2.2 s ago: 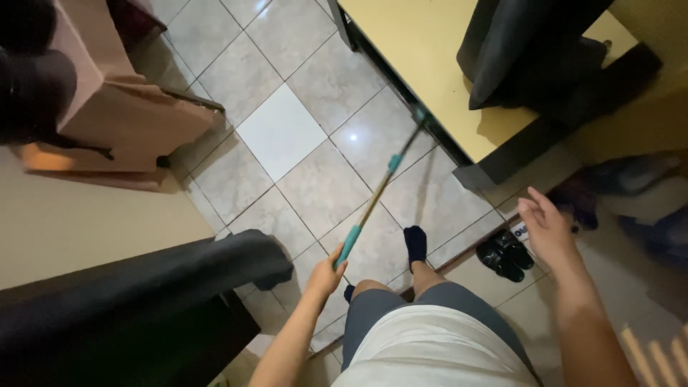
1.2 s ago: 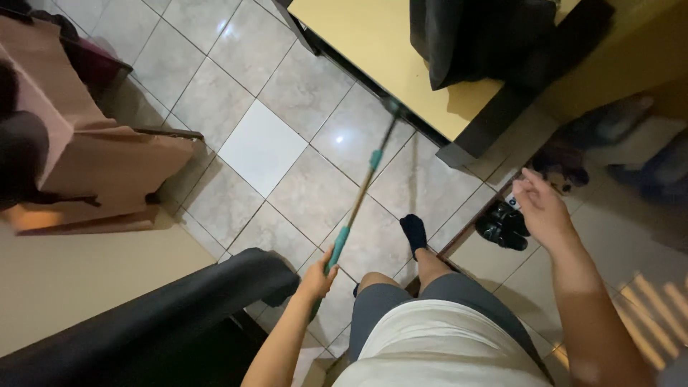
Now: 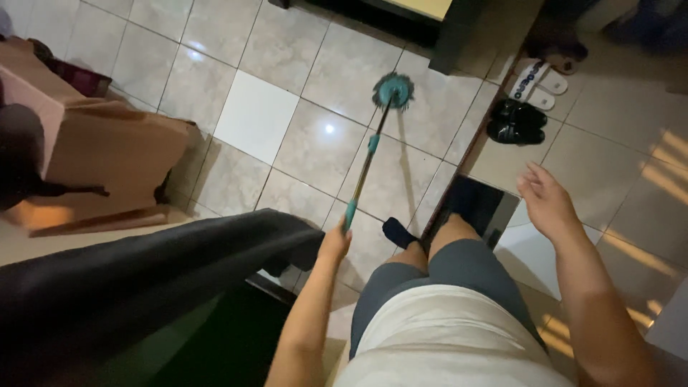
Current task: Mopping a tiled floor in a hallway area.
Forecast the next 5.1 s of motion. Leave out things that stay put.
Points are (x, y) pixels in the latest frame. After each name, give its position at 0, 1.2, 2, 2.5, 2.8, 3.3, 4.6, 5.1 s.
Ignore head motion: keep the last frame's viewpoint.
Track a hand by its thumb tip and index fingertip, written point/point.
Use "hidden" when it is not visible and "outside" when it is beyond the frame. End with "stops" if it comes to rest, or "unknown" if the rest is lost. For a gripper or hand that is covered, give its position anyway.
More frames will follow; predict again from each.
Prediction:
teal spin mop: (364, 172) (411, 133) (400, 230) (424, 199) (419, 227) (502, 85) (511, 84) (459, 252)
left hand: (351, 233)/(344, 216) (405, 189)/(395, 177) (381, 300)/(374, 282) (403, 272)/(397, 253) (393, 309)/(388, 289) (482, 145)/(476, 135) (490, 151)/(483, 150) (491, 343)/(471, 327)
right hand: (520, 179)/(529, 162) (623, 141)/(623, 115) (600, 161)/(603, 136) (592, 100)/(594, 75) (646, 77)/(652, 53) outside outside (554, 164)/(536, 152)

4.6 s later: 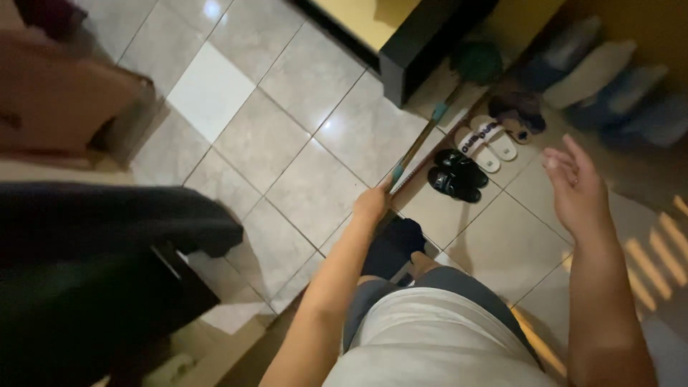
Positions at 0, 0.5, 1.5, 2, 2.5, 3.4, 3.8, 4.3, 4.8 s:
teal spin mop: (424, 135) (323, 287) (447, 257) (355, 225) (418, 297) (371, 256) (407, 282) (319, 234) (400, 287)
left hand: (386, 196)/(384, 193) outside/(300, 366) outside/(330, 369) outside outside outside outside outside outside
right hand: (549, 162)/(564, 138) (412, 231)/(408, 213) (544, 336)/(527, 289) (405, 255)/(395, 229) (492, 351)/(480, 311) (402, 268)/(395, 264) (441, 296)/(434, 282) (342, 243)/(339, 237) (444, 308)/(437, 290)

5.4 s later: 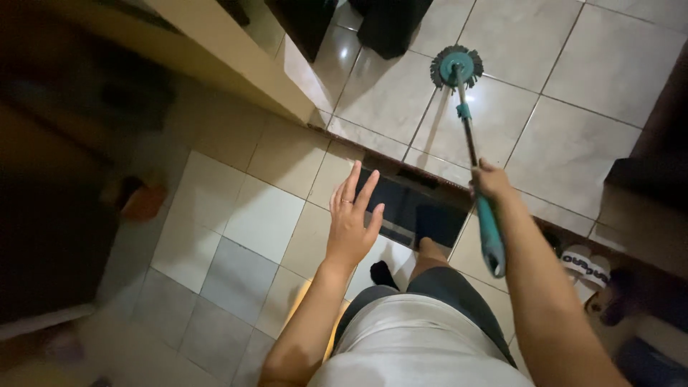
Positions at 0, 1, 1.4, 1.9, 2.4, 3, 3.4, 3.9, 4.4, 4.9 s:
teal spin mop: (469, 138) (447, 108) (469, 207) (417, 73) (459, 182) (379, 69) (368, 97) (409, 134) (437, 163) (453, 171)
left hand: (381, 208)/(376, 174) (387, 182)/(374, 149) (383, 176)/(367, 145) (367, 185)/(346, 158) (367, 183)/(349, 155) (350, 206)/(325, 182) (345, 214)/(320, 191) (359, 206)/(337, 181) (364, 201)/(344, 174) (397, 175)/(385, 143)
right hand: (473, 170)/(475, 161) (455, 142)/(455, 142) (508, 248)/(505, 235) (426, 93)/(425, 93) (499, 214)/(493, 202) (387, 89)/(390, 89) (384, 118)/(386, 116) (437, 154)/(434, 146) (472, 186)/(462, 171) (485, 208)/(479, 196)

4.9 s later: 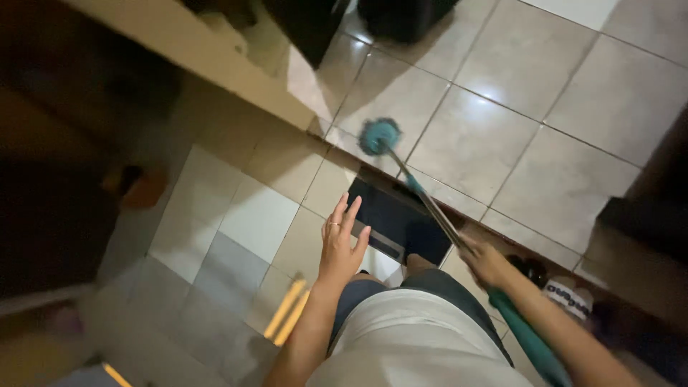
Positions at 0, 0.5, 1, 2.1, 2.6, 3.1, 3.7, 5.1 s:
teal spin mop: (435, 212) (529, 225) (479, 175) (436, 160) (438, 183) (402, 292) (404, 362) (429, 348)
left hand: (368, 229)/(358, 199) (425, 201)/(428, 166) (371, 151)/(383, 119) unknown
right hand: (460, 254)/(458, 239) (534, 274)/(540, 263) (458, 213)/(463, 205) (408, 196)/(418, 188) (393, 213)/(409, 209) (337, 327)/(358, 321) outside (392, 382)/(407, 373)

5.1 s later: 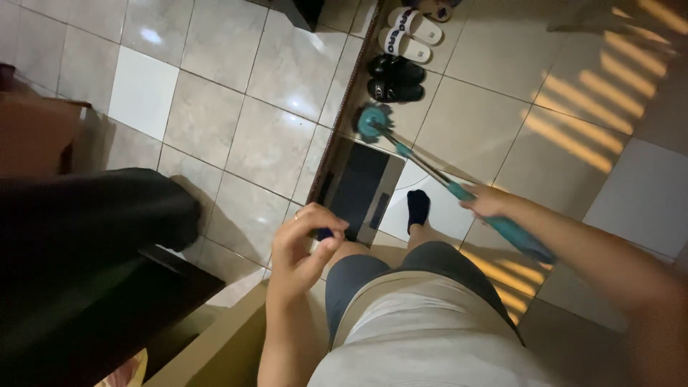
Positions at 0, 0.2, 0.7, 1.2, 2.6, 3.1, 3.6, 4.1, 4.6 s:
teal spin mop: (428, 170) (430, 170) (487, 190) (483, 123) (442, 150) (498, 83) (480, 169) (530, 95) (490, 212)
left hand: (341, 240)/(341, 229) (359, 225)/(359, 217) (431, 191)/(432, 184) (476, 189)/(469, 170) (409, 211)/(406, 193) (480, 122)/(475, 118) (448, 222)/(444, 215) (510, 138)/(505, 129) (451, 269)/(449, 253)
right hand: (468, 207)/(463, 188) (464, 207)/(462, 191) (514, 235)/(516, 218) (489, 164)/(493, 153) (679, 158)/(687, 146) outside outside outside outside

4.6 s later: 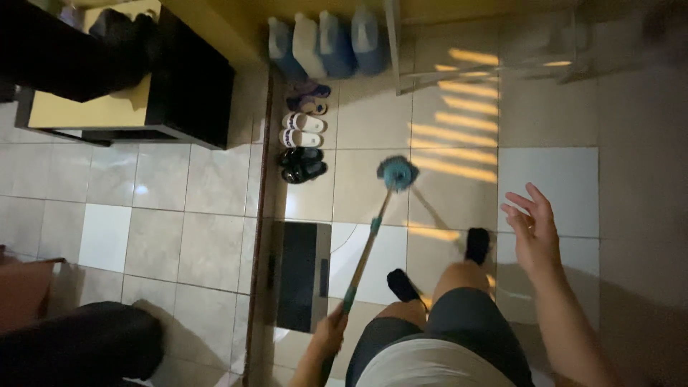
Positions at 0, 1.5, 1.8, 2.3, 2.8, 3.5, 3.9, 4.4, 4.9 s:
teal spin mop: (368, 249) (406, 249) (443, 181) (462, 160) (459, 224) (509, 180) (500, 280) (556, 161) (582, 220)
left hand: (346, 312)/(344, 297) (382, 330)/(375, 312) (428, 234)/(420, 222) (447, 216)/(438, 202) (433, 284)/(427, 264) (492, 236)/(487, 230) (477, 352)/(471, 333) (544, 200)/(539, 196) (569, 281)/(559, 267)
right hand: (513, 210)/(529, 184) (677, 168)/outside outside outside outside outside outside outside outside

